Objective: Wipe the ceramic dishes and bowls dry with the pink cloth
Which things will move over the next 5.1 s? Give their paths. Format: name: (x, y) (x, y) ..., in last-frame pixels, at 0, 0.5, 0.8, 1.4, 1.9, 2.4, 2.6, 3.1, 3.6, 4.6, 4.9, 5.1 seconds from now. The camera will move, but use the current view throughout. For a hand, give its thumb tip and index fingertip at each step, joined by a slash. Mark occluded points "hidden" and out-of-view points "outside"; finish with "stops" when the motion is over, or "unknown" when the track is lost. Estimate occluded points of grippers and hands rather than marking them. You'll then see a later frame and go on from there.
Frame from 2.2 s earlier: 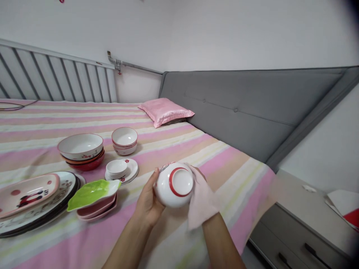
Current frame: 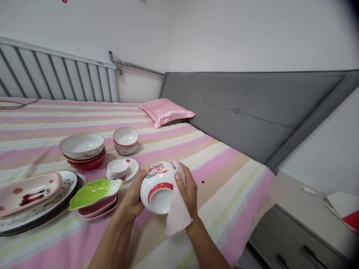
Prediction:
white ceramic bowl with red trim: (161, 188) (158, 198) (158, 204) (165, 203) (178, 181) (171, 172) (173, 174) (177, 174) stops
pink cloth: (178, 208) (175, 205) (170, 209) (176, 209) (189, 192) (179, 192) (176, 198) (177, 202) (183, 201) (178, 196) (181, 198) (180, 200)
left hand: (153, 170)/(159, 169) (162, 178)/(161, 184) (167, 184)/(158, 192) (175, 182)/(161, 194) (170, 172)/(163, 168) (166, 169)/(172, 168) (166, 170)/(173, 170) (170, 171)/(175, 168) (170, 171)/(182, 173) (177, 178)/(165, 156) (178, 187)/(159, 156) (174, 184)/(161, 155)
right hand: (179, 174)/(176, 162) (169, 178)/(168, 179) (166, 182)/(171, 187) (171, 180)/(183, 191) (196, 165)/(196, 179) (191, 166)/(180, 172) (178, 192)/(176, 176) (177, 190)/(178, 171) (182, 205)/(179, 172) (180, 196)/(183, 193) (178, 199)/(177, 189) (178, 201)/(176, 191)

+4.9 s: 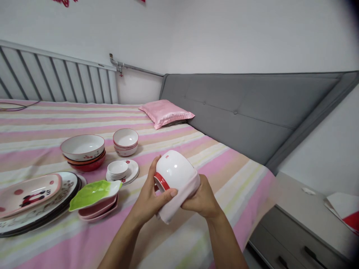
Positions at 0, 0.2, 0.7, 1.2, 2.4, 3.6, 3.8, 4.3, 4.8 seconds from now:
white ceramic bowl with red trim: (174, 173) (175, 174) (175, 176) (174, 177) (174, 177) (172, 177) (172, 177) (172, 177) (169, 179)
pink cloth: (179, 199) (179, 200) (177, 202) (170, 202) (174, 204) (171, 204) (171, 204) (172, 206) (169, 208)
left hand: (177, 188)/(159, 157) (172, 184)/(160, 156) (170, 186)/(163, 158) (160, 182)/(163, 159) (165, 181)/(162, 159) (157, 166)/(181, 170) (159, 166)/(177, 166) (168, 182)/(162, 159) (167, 192)/(161, 158)
right hand: (176, 200)/(176, 190) (177, 201)/(175, 191) (177, 204)/(177, 192) (175, 205)/(176, 194) (175, 210)/(176, 192) (172, 207)/(170, 189) (172, 208)/(170, 186) (174, 209)/(173, 192) (171, 210)/(168, 194)

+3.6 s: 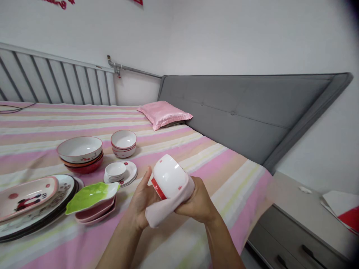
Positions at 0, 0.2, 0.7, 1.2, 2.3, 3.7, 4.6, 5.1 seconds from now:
white ceramic bowl with red trim: (170, 178) (170, 178) (170, 178) (167, 180) (172, 181) (172, 187) (171, 181) (169, 184)
pink cloth: (169, 205) (169, 205) (169, 207) (167, 209) (174, 211) (178, 203) (172, 207) (171, 209)
left hand: (155, 167)/(179, 171) (157, 167)/(175, 168) (165, 183)/(160, 160) (164, 194)/(159, 160) (154, 170)/(163, 166) (179, 208)/(174, 167) (154, 168)/(169, 170) (157, 169)/(159, 161)
right hand: (170, 208)/(168, 190) (169, 209)/(167, 187) (171, 210)/(171, 193) (168, 211)/(166, 195) (175, 211)/(175, 189) (168, 216)/(171, 192) (172, 212)/(173, 185) (171, 209)/(173, 188)

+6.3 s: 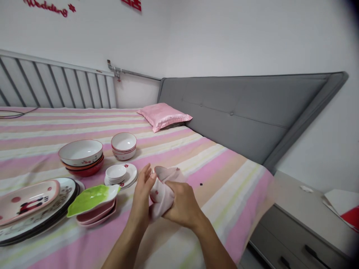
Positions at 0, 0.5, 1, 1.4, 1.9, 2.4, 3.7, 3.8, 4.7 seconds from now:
white ceramic bowl with red trim: (162, 185) (160, 179) (167, 180) (178, 185) (181, 188) (156, 176) (181, 202) (182, 207) (181, 233)
pink cloth: (164, 194) (165, 179) (172, 180) (176, 192) (177, 213) (167, 186) (181, 181) (179, 185) (172, 225)
left hand: (153, 173)/(151, 164) (157, 178)/(161, 181) (164, 182)/(162, 172) (172, 189)/(169, 174) (170, 189)/(171, 176) (150, 179)/(146, 171) (172, 195)/(179, 176) (172, 197)/(181, 182) (173, 214)/(180, 208)
right hand: (162, 208)/(164, 200) (165, 205)/(157, 199) (172, 194)/(166, 173) (176, 192)/(176, 170) (175, 198)/(164, 195) (176, 176)/(176, 179) (191, 183)/(182, 174) (191, 187)/(178, 175) (176, 207)/(157, 195)

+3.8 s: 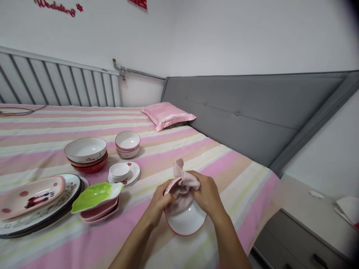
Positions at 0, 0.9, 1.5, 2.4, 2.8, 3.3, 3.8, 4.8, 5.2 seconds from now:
white ceramic bowl with red trim: (185, 208) (185, 235) (173, 200) (175, 182) (174, 201) (171, 190) (162, 183) (174, 203) (169, 191)
pink cloth: (182, 185) (175, 226) (177, 190) (181, 181) (180, 185) (174, 184) (165, 189) (177, 192) (175, 185)
left hand: (175, 198)/(185, 182) (176, 215)/(183, 209) (165, 192)/(174, 179) (168, 199)/(157, 169) (175, 194)/(177, 178) (162, 185)/(165, 171) unknown
right hand: (195, 188)/(182, 175) (180, 208)/(160, 195) (181, 182)/(173, 174) (177, 177)/(178, 173) (190, 187)/(175, 171) (183, 175)/(178, 168) (165, 180)/(164, 179) (189, 186)/(176, 173) (184, 177)/(179, 167)

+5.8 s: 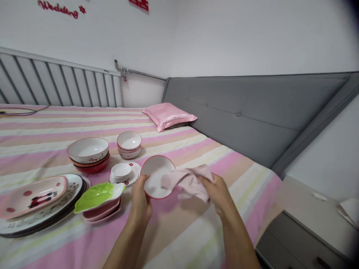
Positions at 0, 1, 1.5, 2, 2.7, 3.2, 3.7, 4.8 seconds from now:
white ceramic bowl with red trim: (158, 177) (159, 177) (155, 176) (157, 177) (169, 184) (179, 191) (178, 188) (175, 195)
pink cloth: (190, 182) (206, 170) (183, 201) (179, 203) (188, 177) (186, 176) (172, 202) (183, 171)
left hand: (150, 175)/(149, 174) (150, 173)/(148, 173) (147, 172)/(145, 174) (149, 173)/(148, 173) (169, 178)/(159, 175) (177, 185)/(170, 177) (169, 181)/(167, 172) (167, 176)/(171, 172)
right hand: (200, 176)/(197, 177) (212, 171)/(209, 167) (188, 192)/(185, 189) (188, 222)/(185, 194) (189, 173)/(189, 166) (177, 184)/(179, 170) (173, 198)/(161, 200) (187, 182)/(171, 174)

